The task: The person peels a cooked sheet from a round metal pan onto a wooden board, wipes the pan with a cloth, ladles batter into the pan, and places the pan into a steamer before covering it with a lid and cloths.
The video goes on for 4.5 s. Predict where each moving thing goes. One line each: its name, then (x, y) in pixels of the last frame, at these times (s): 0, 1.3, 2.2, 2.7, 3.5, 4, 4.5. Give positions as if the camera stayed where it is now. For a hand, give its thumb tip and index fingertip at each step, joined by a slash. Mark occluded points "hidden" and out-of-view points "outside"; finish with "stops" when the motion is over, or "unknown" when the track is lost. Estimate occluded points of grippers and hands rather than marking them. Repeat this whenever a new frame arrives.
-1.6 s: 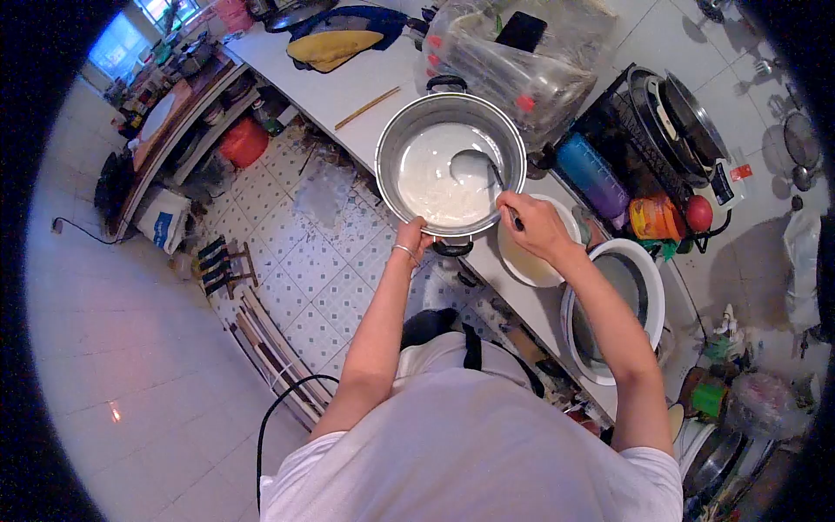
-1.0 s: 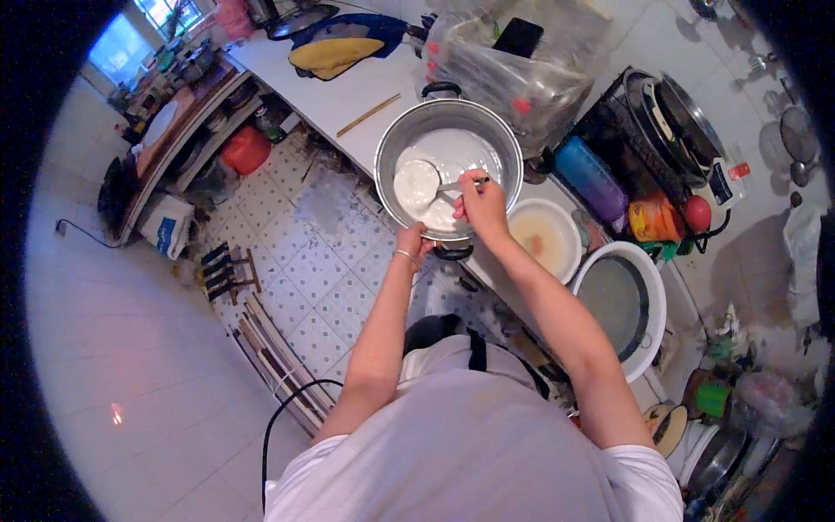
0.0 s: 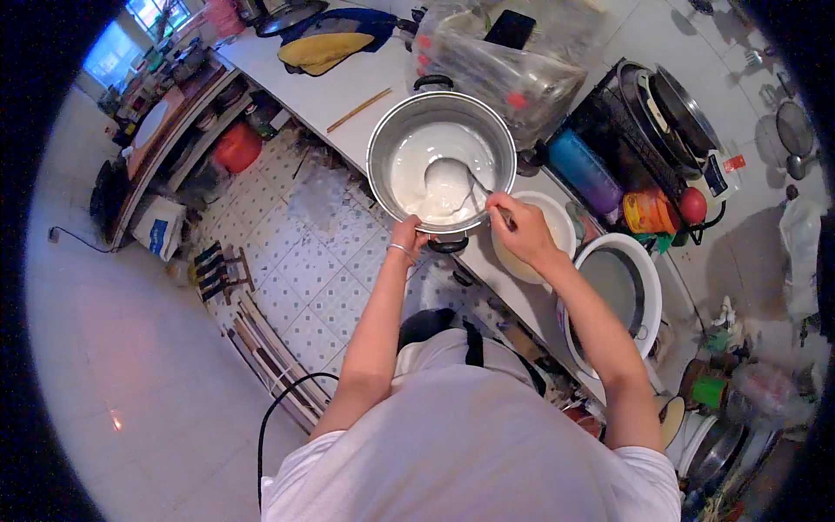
metal ladle: (463, 183) (451, 196) (438, 204) stops
round metal pan: (611, 292) (611, 292) (611, 292) (611, 292) (605, 315) (630, 318) (697, 333)
translucent cooked sheet: hidden (605, 307) (605, 307) (605, 307) (604, 317) (628, 321) (697, 339)
left hand: (419, 219)/(422, 220) (414, 217)/(420, 223) (416, 235)/(425, 244) (587, 286)/(587, 269) (584, 285)/(580, 273) (599, 291)/(601, 281) (643, 335)/(636, 339)
right hand: (496, 211)/(494, 207) (465, 227)/(470, 224) (548, 290)/(557, 270) (649, 335)/(650, 331) (643, 343)/(643, 342) (678, 337)/(674, 339) (765, 313)/(765, 314)

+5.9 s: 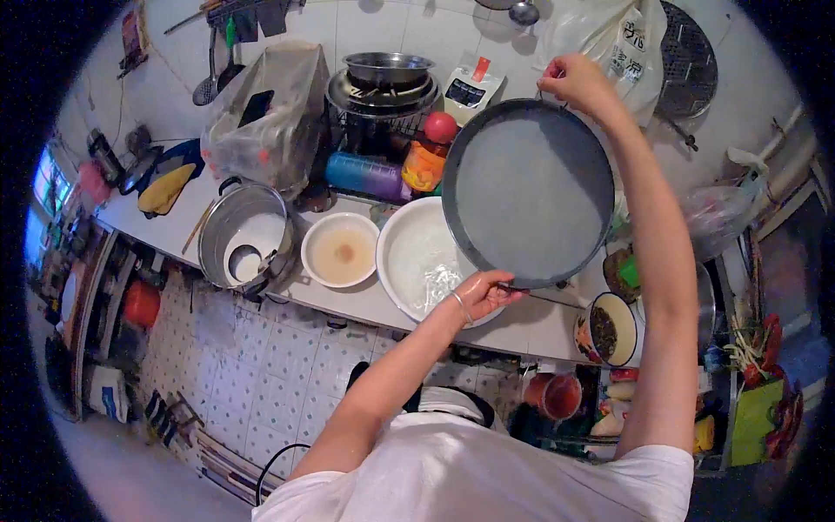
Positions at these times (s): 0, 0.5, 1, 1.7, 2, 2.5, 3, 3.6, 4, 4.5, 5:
round metal pan: (528, 193) (511, 193) (520, 193) (509, 188) (518, 186) (503, 205) (499, 241) (152, 144) (118, 187) (130, 187) (128, 186)
translucent cooked sheet: (530, 198) (513, 194) (520, 196) (509, 191) (517, 190) (503, 208) (502, 244) (152, 150) (118, 189) (130, 190) (127, 187)
wooden chopstick: (197, 227) (197, 227) (197, 227) (197, 227) (197, 227) (197, 227) (197, 227) (197, 227) (197, 227) (202, 215) (136, 168)
left hand: (510, 274)/(518, 277) (499, 273)/(506, 277) (507, 270)/(514, 277) (480, 254)/(490, 262) (492, 254)/(501, 265) (496, 271)/(504, 276) (476, 296)/(477, 310) (123, 184)/(133, 183) (104, 217)/(111, 214) (112, 217)/(118, 215) (111, 217)/(116, 211)
right hand: (544, 84)/(552, 82) (588, 118)/(593, 125) (598, 186)/(608, 180) (582, 162)/(590, 156) (585, 155)/(592, 146) (562, 172)/(557, 146) (560, 221)/(565, 199) (194, 96)/(215, 100) (183, 228)/(190, 226) (194, 232)/(201, 229) (132, 190)/(135, 182)

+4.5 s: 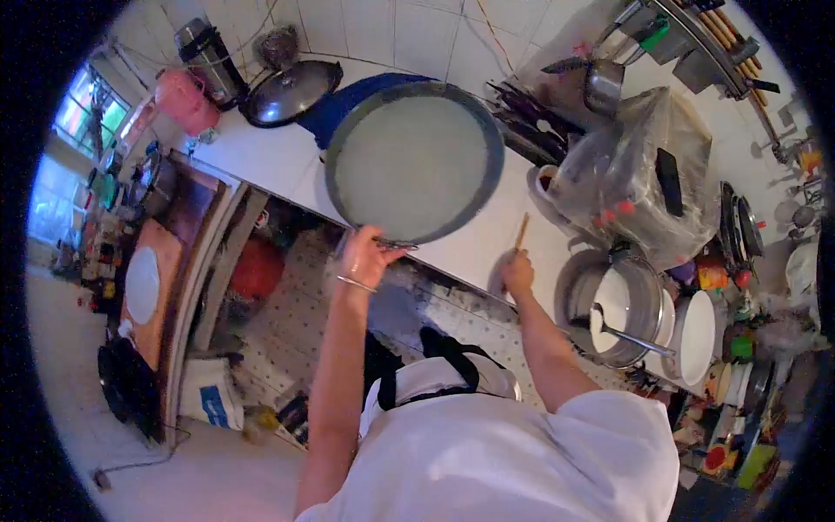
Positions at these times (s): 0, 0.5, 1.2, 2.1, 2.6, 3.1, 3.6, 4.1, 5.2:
round metal pan: (415, 163) (380, 147) (390, 105) (382, 60) (386, 76) (353, 83) (366, 84) (355, 84) (361, 81)
translucent cooked sheet: (411, 167) (375, 149) (382, 106) (377, 63) (380, 78) (349, 85) (348, 85) (336, 85) (316, 79)
wooden chopstick: (521, 236) (510, 163) (352, 64) (478, 29) (393, 109) (489, 234) (485, 241) (480, 249) (480, 249)
left hand: (378, 225)/(383, 217) (349, 211)/(349, 195) (344, 178)/(335, 148) (345, 159)/(341, 137) (352, 161)/(347, 138) (324, 174)/(321, 153) (344, 183)/(335, 160) (348, 192)/(340, 175) (351, 191)/(346, 175)
right hand: (509, 259)/(519, 256) (507, 212)/(516, 198) (379, 103)/(375, 82) (500, 87)/(499, 63) (439, 145)/(438, 121) (481, 258)/(490, 256) (423, 48)/(448, 32) (424, 42)/(453, 23) (390, 16)/(388, 4)

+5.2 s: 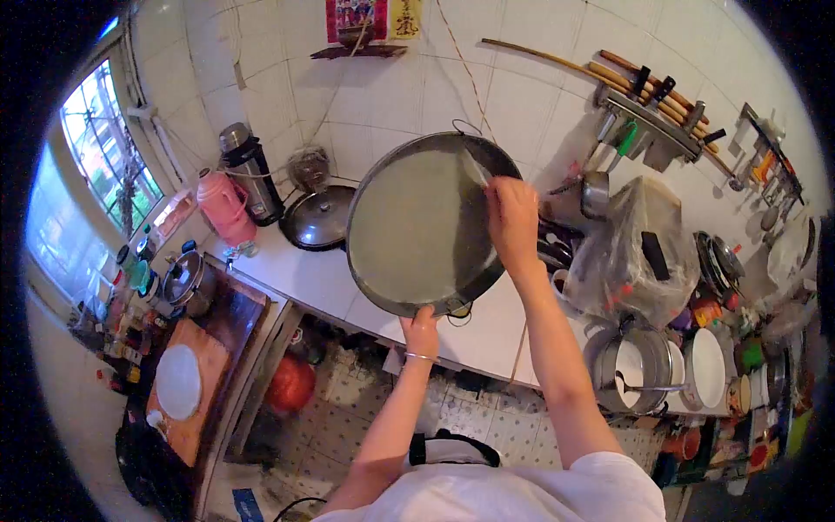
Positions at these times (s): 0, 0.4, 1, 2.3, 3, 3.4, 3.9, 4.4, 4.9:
round metal pan: (433, 224) (424, 214) (293, 167) (172, 135) (153, 155) (155, 147) (158, 85) (280, 80) (306, 280)
translucent cooked sheet: (417, 227) (432, 220) (280, 187) (148, 173) (155, 191) (125, 204) (133, 178) (155, 260) (160, 311)
left hand: (431, 315)/(429, 303) (421, 279)/(421, 272) (322, 228)/(323, 218) (159, 178)/(164, 172) (183, 157)/(196, 136) (123, 159)/(135, 129) (120, 184)/(134, 149) (165, 260)/(164, 245) (176, 306)/(173, 301)
right hand: (492, 193)/(492, 185) (468, 266)/(454, 259) (277, 150)/(275, 105) (166, 139)/(138, 124) (106, 169)/(95, 154) (91, 179)/(83, 161) (99, 135)/(91, 127) (275, 98)/(290, 94) (330, 301)/(335, 302)

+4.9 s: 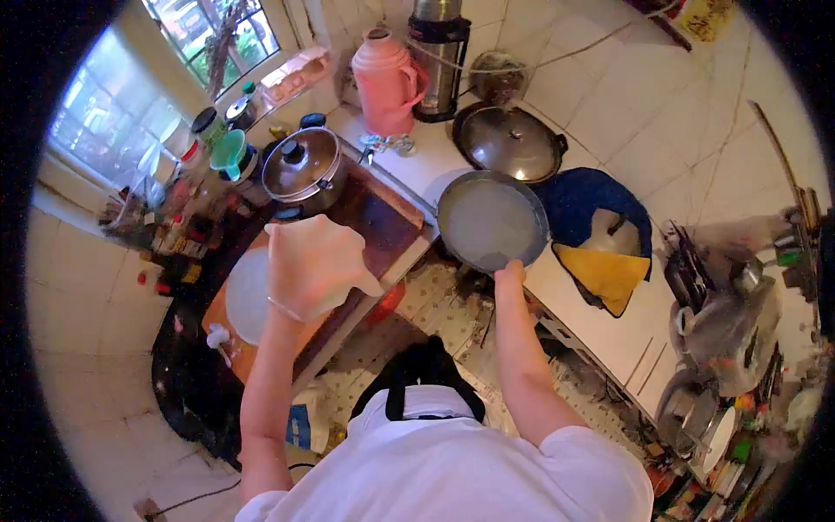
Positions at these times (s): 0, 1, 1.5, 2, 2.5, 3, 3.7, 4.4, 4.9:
translucent cooked sheet: (320, 265) (274, 314) (223, 289) (219, 264) (253, 296) (259, 296) stops
left hand: (362, 264)/(352, 251) (211, 308)/(246, 314) (177, 304)/(190, 299) (167, 276)/(176, 271) (216, 309)/(221, 306) (246, 349)/(248, 341) (264, 335)/(259, 327) (269, 345)/(270, 341) (219, 336)/(214, 331)
right hand: (517, 260)/(516, 259) (294, 243)/(274, 286) (204, 254)/(207, 253) (192, 227)/(195, 226) (257, 278)/(257, 278) (292, 316)/(284, 312) (285, 325)/(281, 316) (281, 329)/(276, 323) (285, 355)/(278, 346)

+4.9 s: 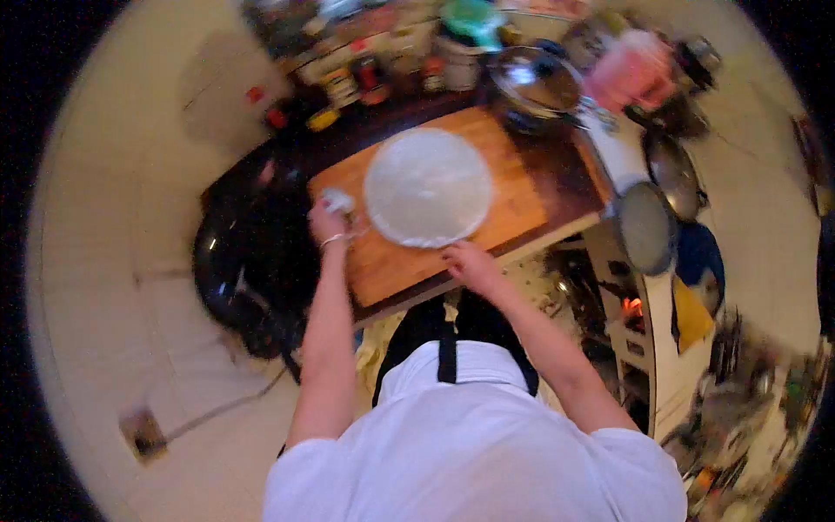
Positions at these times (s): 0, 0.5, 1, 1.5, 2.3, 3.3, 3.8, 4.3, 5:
small white wiping cloth: (335, 202) (642, 207) (667, 248) (660, 231) (654, 207) (654, 189) (613, 202) (617, 197) (620, 204)
left hand: (338, 209)/(332, 199) (639, 219)/(638, 208) (664, 248)/(662, 247) (643, 211)/(641, 195) (623, 195)/(627, 182) (618, 191)/(623, 178) (620, 184)/(621, 174) (622, 180)/(623, 172) (623, 174)/(625, 167)
right hand: (453, 268)/(446, 254) (630, 231)/(645, 226) (666, 253)/(679, 248) (660, 235)/(667, 228) (654, 206)/(653, 207) (653, 190)/(651, 189) (622, 205)/(619, 200) (622, 199)/(619, 192) (628, 204)/(629, 202)

